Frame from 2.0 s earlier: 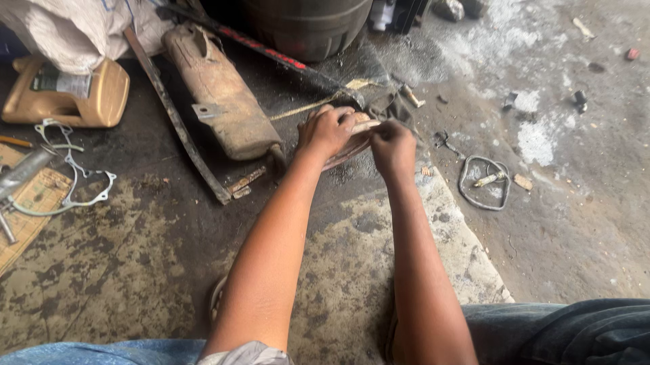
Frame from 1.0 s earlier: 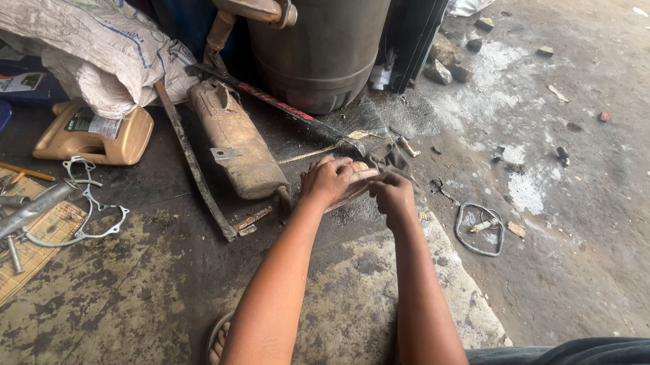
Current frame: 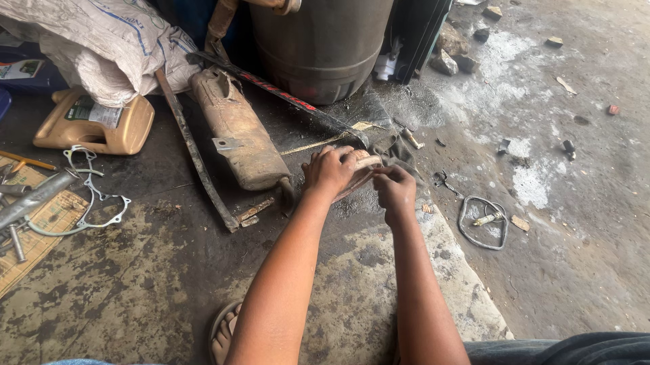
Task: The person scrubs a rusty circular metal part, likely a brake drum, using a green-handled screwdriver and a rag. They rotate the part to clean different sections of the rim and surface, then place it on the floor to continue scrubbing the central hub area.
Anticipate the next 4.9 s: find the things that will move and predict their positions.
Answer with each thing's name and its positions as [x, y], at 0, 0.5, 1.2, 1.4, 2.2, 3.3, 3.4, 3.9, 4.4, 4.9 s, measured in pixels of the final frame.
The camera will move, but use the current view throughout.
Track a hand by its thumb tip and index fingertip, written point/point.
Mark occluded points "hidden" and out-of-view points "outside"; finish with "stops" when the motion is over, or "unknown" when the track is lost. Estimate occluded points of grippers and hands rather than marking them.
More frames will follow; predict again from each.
green-handled screwdriver: hidden [378, 169] hidden hidden [380, 168] [383, 182] [383, 181] [384, 178] [379, 172] [374, 173]
left hand: [352, 153]/[348, 149] [353, 154]/[348, 149] [352, 154]/[346, 148] [352, 153]/[347, 147] [353, 152]/[348, 147] [353, 157]/[348, 151] [352, 147]/[344, 133] [347, 147]/[341, 155] stops

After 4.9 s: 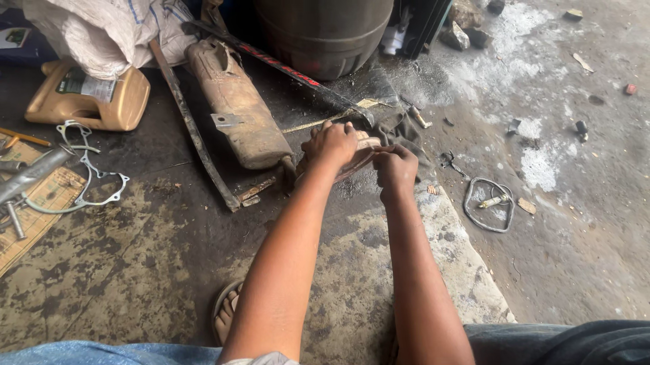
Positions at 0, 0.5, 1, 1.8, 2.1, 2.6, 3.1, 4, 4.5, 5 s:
rusty circular metal drum: [353, 158] [349, 155] [349, 157] [338, 162] stops
green-handled screwdriver: [378, 153] [367, 150] [365, 155] [370, 150] [369, 157] [367, 161] [375, 159] [380, 162] [373, 164] [377, 166]
left hand: [349, 122]/[341, 131] [346, 122]/[339, 130] [344, 122]/[338, 131] [335, 126]/[329, 136] [346, 129]/[330, 131] [347, 137]/[338, 145] [349, 139]/[340, 145] [354, 141]/[340, 135] stops
right hand: [380, 155]/[377, 151] [371, 154]/[369, 149] [368, 155]/[367, 152] [373, 154]/[374, 151] [370, 158]/[369, 155] [365, 160]/[362, 158] [371, 156]/[371, 154] [375, 161]/[373, 158] stops

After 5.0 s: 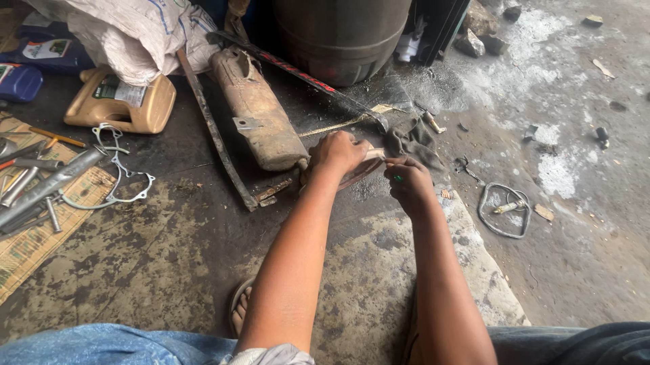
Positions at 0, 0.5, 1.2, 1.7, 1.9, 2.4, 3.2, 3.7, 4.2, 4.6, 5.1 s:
green-handled screwdriver: [392, 169] [391, 169] [391, 163] [383, 160] [388, 157] [390, 155] [399, 169] [390, 171] [386, 168] [383, 170] [388, 165]
left hand: [367, 143]/[353, 139] [366, 143]/[355, 143] [367, 141]/[356, 142] [367, 138]/[356, 137] [369, 139]/[358, 141] [368, 143]/[358, 139] [371, 180]/[360, 140] [343, 186]/[355, 141] [349, 168]/[357, 136] stops

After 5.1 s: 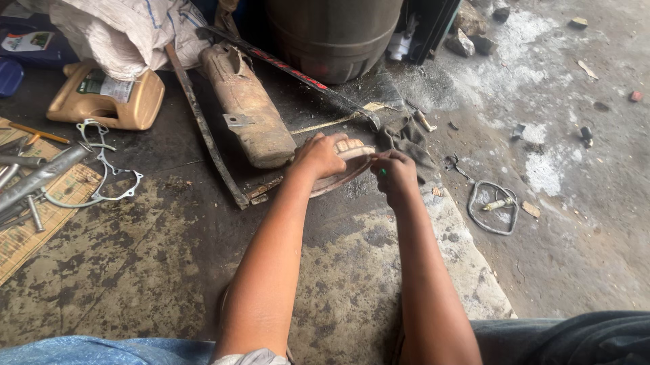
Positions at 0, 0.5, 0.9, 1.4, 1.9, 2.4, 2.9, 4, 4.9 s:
green-handled screwdriver: [378, 165] [374, 170] [379, 164] [379, 168] [380, 170] [384, 169] [384, 164] [388, 170] [397, 162]
right hand: [378, 161]/[376, 158] [375, 163]/[372, 159] [378, 164]/[377, 160] [376, 167]/[374, 160] [380, 169]/[379, 164] [385, 169]/[385, 163] [383, 166]/[383, 160] [388, 167]/[386, 162] [399, 156]/[394, 155]

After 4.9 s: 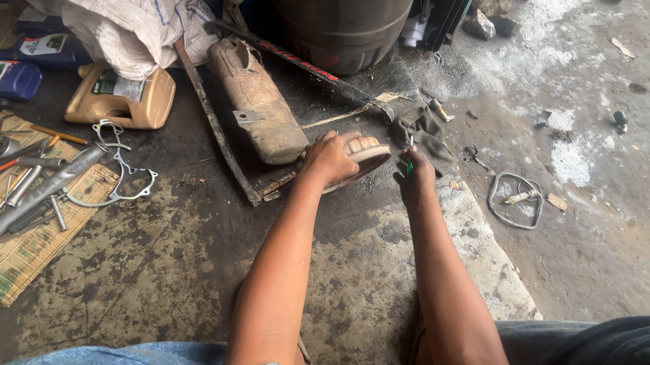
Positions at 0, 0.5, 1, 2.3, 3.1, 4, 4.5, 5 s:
rusty circular metal drum: [354, 164] [356, 168] [365, 168] [362, 190] [364, 187] [356, 185] [367, 183] [369, 183]
green-handled screwdriver: [410, 157] [410, 143] [403, 144] [415, 171] [420, 159] [412, 136] [432, 135] [425, 136]
left hand: [347, 169]/[355, 133] [348, 189]/[353, 145] [361, 189]/[365, 150] [361, 180]/[380, 166] [378, 167]/[353, 161] [359, 146]/[344, 174] [382, 148]/[369, 161] [385, 149]/[366, 161]
right hand: [412, 150]/[407, 150] [411, 145]/[402, 146] [399, 144]/[391, 152] [416, 171]/[407, 173] [418, 160]/[414, 160] [418, 134]/[413, 132] [433, 124]/[432, 134] [428, 126]/[423, 138]

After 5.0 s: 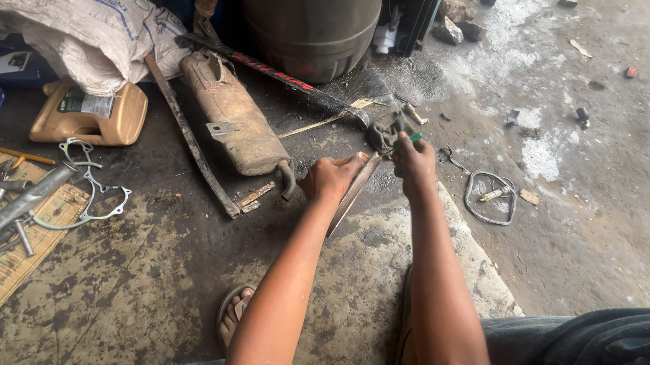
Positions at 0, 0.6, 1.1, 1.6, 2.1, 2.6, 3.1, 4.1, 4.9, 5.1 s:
rusty circular metal drum: [350, 192] [348, 191] [344, 190] [346, 192] [349, 194] [345, 198] [332, 202] [337, 204] [333, 200] [337, 204]
green-handled screwdriver: [402, 143] [401, 142] [394, 137] [400, 142] [406, 148] [407, 155] [379, 155] [397, 167] [420, 166] [390, 165]
left hand: [363, 158]/[346, 170] [356, 155]/[343, 175] [349, 154]/[342, 176] [355, 156]/[345, 174] [358, 160]/[343, 174] [351, 167]/[340, 176] [328, 177]/[325, 171] [334, 178]/[323, 169] [325, 175]/[319, 168] [330, 178]/[320, 170]
right hand: [404, 133]/[400, 145] [401, 133]/[398, 140] [392, 129]/[390, 136] [400, 133]/[396, 141] [408, 137]/[404, 144] [411, 147]/[407, 154] [383, 147]/[381, 154] [407, 164]/[400, 166] [414, 163]/[415, 162] [382, 161]/[383, 156]

